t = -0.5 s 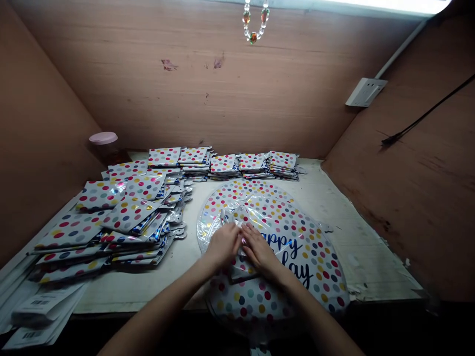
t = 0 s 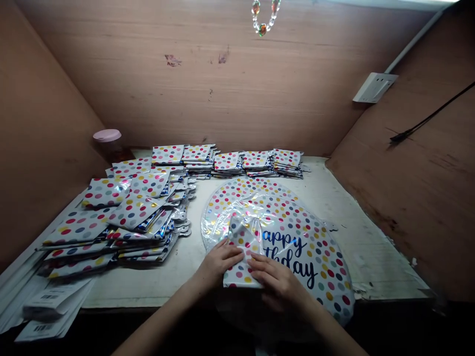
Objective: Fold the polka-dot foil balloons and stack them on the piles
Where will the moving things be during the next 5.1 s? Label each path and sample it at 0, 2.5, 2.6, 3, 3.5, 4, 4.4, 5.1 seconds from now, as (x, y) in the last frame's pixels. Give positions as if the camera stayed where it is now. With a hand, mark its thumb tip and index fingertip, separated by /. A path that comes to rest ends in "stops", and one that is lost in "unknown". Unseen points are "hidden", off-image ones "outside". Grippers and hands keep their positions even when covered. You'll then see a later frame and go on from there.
polka-dot foil balloon: (243, 257) (136, 211) stops
polka-dot foil balloon: (288, 255) (288, 255) (279, 255) (273, 251) (259, 248) (265, 253) (253, 235) (256, 234)
left hand: (237, 269)/(247, 254) (149, 244)/(151, 228) (216, 299)/(231, 288) (229, 311)/(246, 304) (210, 296)/(224, 281) (219, 302)/(234, 290) (221, 295)/(238, 272) (222, 274)/(232, 267)

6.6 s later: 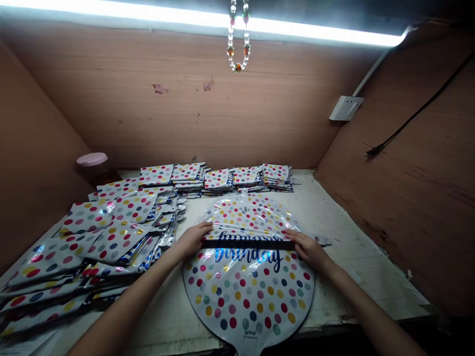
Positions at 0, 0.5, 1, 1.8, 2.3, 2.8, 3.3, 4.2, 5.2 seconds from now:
polka-dot foil balloon: (247, 220) (247, 215) (248, 205) (259, 199) (257, 287) (256, 259) (248, 250) (248, 270) (242, 263)
left hand: (208, 240)/(217, 228) (211, 218)/(211, 216) (221, 204)/(218, 193) (234, 177)/(237, 176) (237, 258)/(252, 252) (231, 269)/(238, 272) (248, 261)/(253, 250) (236, 300)/(249, 271) (255, 287)/(247, 252)
right hand: (296, 245)/(283, 235) (292, 235)/(291, 232) (276, 199)/(278, 202) (266, 232)/(266, 229) (266, 269)/(259, 268) (267, 265)/(262, 266) (263, 257)/(262, 269) (273, 306)/(251, 280) (244, 265)/(243, 246)

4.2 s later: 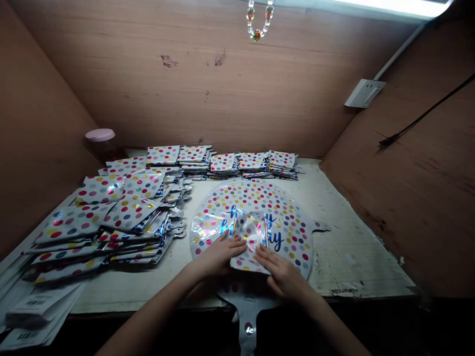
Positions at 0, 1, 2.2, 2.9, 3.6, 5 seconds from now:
polka-dot foil balloon: (250, 245) (245, 239) (95, 189) (100, 188) stops
polka-dot foil balloon: (252, 229) (252, 229) (252, 229) (251, 230) (246, 212) (254, 193)
polka-dot foil balloon: hidden hidden hidden hidden (246, 255) (256, 236)
left hand: (238, 270)/(250, 247) (255, 261)/(249, 231) (121, 189)/(117, 177) (239, 284)/(244, 277) (238, 313)/(244, 306) (215, 181)/(214, 181)
right hand: (271, 276)/(252, 254) (246, 241)/(245, 225) unknown

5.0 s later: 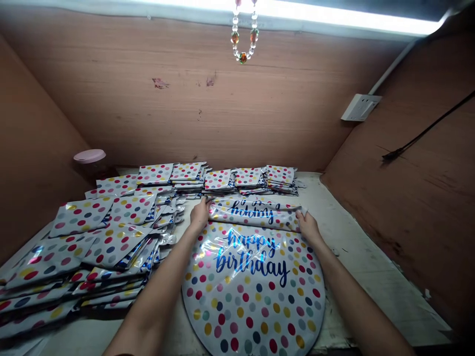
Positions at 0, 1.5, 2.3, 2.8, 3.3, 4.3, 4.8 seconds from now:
polka-dot foil balloon: (252, 213) (248, 306) (241, 264) (241, 296) (244, 287) (235, 267) (221, 173)
left hand: (210, 201)/(209, 201) (235, 312)/(249, 308) (250, 276)/(250, 254) (228, 335)/(245, 293) (218, 295)/(228, 284) (227, 266)/(239, 247) (224, 188)/(226, 172)
right hand: (296, 211)/(295, 215) (262, 319)/(248, 319) (254, 272)/(254, 267) (267, 330)/(251, 319) (255, 291)/(253, 293) (276, 299)/(274, 273) unknown

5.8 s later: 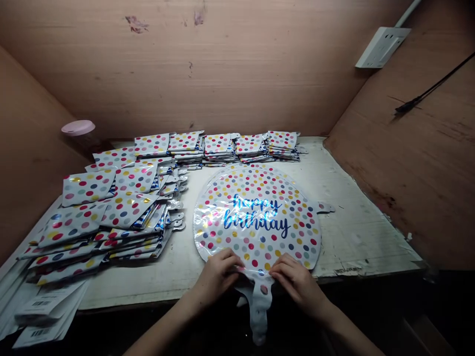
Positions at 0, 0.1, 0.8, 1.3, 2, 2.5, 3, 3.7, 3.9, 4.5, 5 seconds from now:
polka-dot foil balloon: (256, 220) (256, 220) (245, 203) (253, 200) (253, 189) (254, 191) (256, 191) (253, 177) (251, 178) (274, 113) (253, 255)
polka-dot foil balloon: hidden hidden (245, 251) (260, 223) stops
left hand: (238, 270)/(244, 269) (241, 269)/(246, 269) (242, 297)/(241, 298) (250, 231)/(250, 208) (212, 215)/(224, 202) (207, 208)/(217, 201) (207, 206)/(213, 200) (217, 169)/(214, 167) (246, 183)/(243, 168) (241, 120)/(241, 121) (240, 248)/(253, 247)
right hand: (275, 271)/(269, 276) (273, 273)/(270, 277) (266, 195)/(269, 199) (277, 211)/(282, 205) (301, 227)/(286, 210) (312, 222)/(298, 208) (308, 209)/(300, 205) (293, 171)/(294, 173) (289, 171)/(292, 172) (277, 215)/(279, 198) (267, 256)/(254, 253)

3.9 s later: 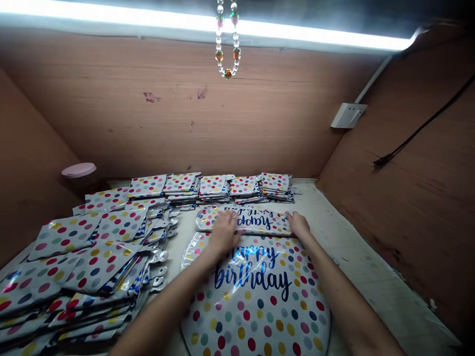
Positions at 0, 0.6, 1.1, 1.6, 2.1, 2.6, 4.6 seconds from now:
polka-dot foil balloon: (246, 220) (263, 166) (245, 334) (236, 276) (234, 282) (237, 300) (90, 203)
left hand: (240, 228)/(238, 211) (233, 171)/(234, 170) (228, 324)/(244, 321) (220, 281)/(217, 268) (246, 345)/(240, 274) (208, 316)/(215, 318) (165, 262)/(174, 241)
right hand: (286, 213)/(289, 213) (274, 268)/(276, 246) (263, 334)/(246, 329) (255, 275)/(256, 294) (259, 314)/(242, 290) (249, 326)/(246, 310) outside

